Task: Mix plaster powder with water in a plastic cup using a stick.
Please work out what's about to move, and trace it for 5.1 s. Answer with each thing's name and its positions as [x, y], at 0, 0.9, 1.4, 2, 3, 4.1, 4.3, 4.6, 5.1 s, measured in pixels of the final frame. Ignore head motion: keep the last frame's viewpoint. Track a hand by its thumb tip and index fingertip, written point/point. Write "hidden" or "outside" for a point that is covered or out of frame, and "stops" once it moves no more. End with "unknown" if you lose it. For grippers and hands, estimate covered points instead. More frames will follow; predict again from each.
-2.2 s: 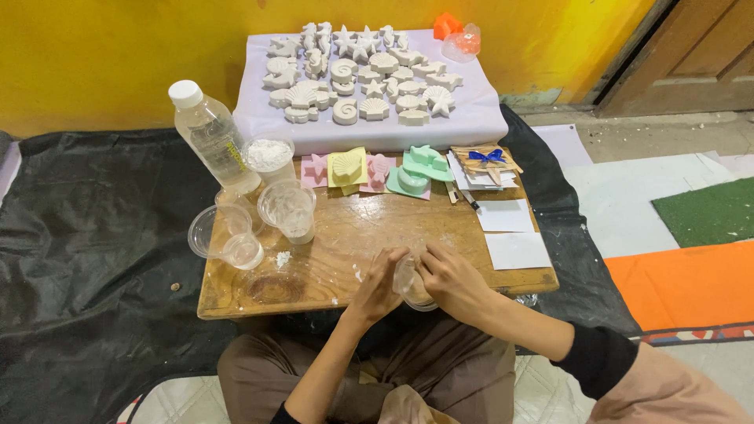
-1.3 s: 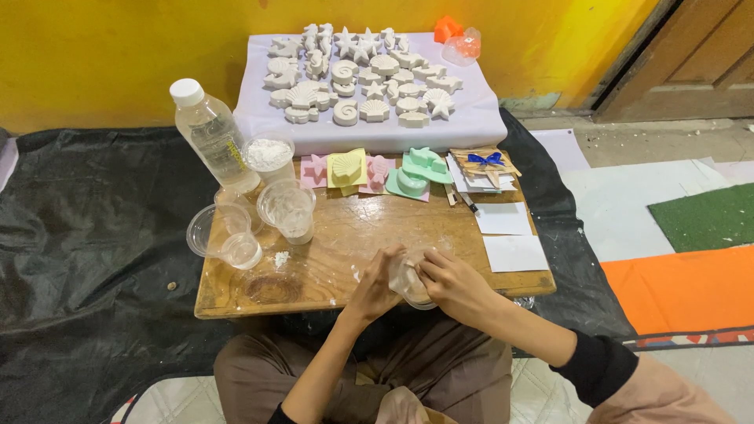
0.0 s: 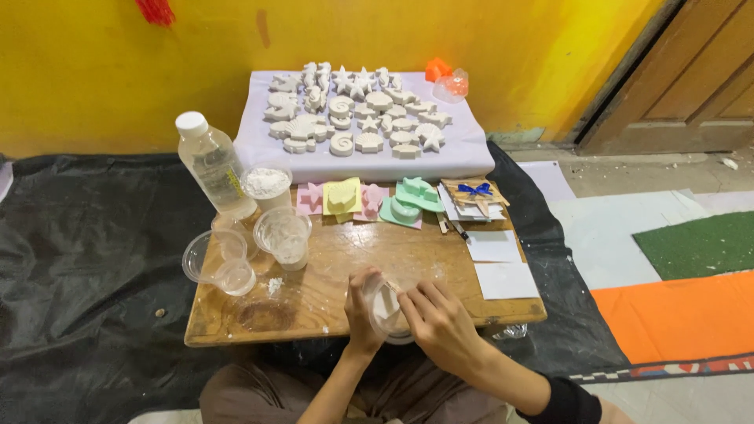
wooden stirring stick: [396, 289] [396, 291] [397, 299] [398, 308] [399, 286] [399, 284] [397, 291] [394, 302] [400, 292]
left hand: [400, 295]/[376, 272] [398, 296]/[388, 273] [391, 287]/[385, 270] [405, 291]/[386, 269] [403, 289]/[385, 269] [401, 287]/[383, 270] [397, 286]/[378, 267] [390, 281]/[378, 266] [399, 284]/[380, 267]
right hand: [407, 301]/[402, 293] [401, 316]/[407, 311] [417, 305]/[411, 307] [414, 304]/[411, 306] [412, 296]/[413, 300] [409, 296]/[412, 306] [410, 307]/[408, 305] [392, 301]/[402, 303] [411, 303]/[411, 303]

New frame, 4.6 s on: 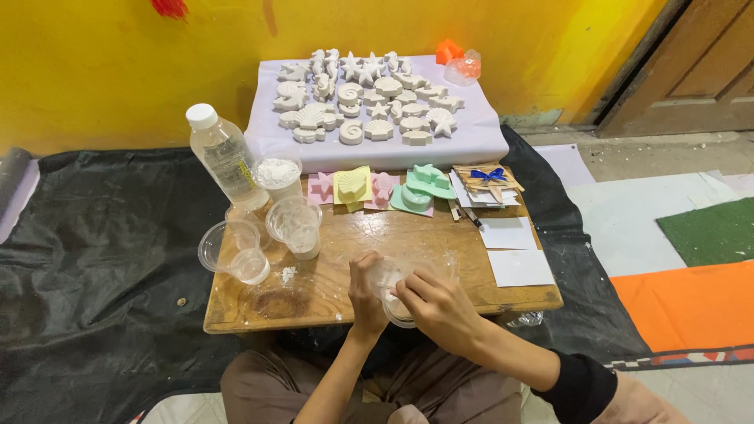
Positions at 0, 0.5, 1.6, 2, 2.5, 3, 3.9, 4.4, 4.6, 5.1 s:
clear plastic cup with plaster mix: [396, 291] [395, 292] [395, 291] [396, 287] [394, 293] [394, 295] [406, 273] [414, 278] [412, 281] [407, 286]
wooden stirring stick: [396, 292] [402, 283] [390, 284] [405, 276] [409, 278] [394, 272] [396, 281] [399, 268] stops
left hand: [393, 272]/[381, 257] [402, 274]/[382, 258] [401, 282]/[376, 257] [387, 279]/[372, 254] [396, 273]/[373, 255] [396, 274]/[378, 258] [399, 283]/[388, 259] [405, 286]/[393, 259] [404, 286]/[392, 258] [397, 280]/[387, 260]
right hand: [393, 291]/[403, 293] [413, 293]/[414, 293] [406, 291]/[415, 289] [421, 284]/[430, 279] [420, 288]/[426, 287] [408, 284]/[403, 284] [408, 271]/[410, 277] [422, 284]/[420, 282] [425, 285]/[421, 281] [416, 283]/[418, 282]

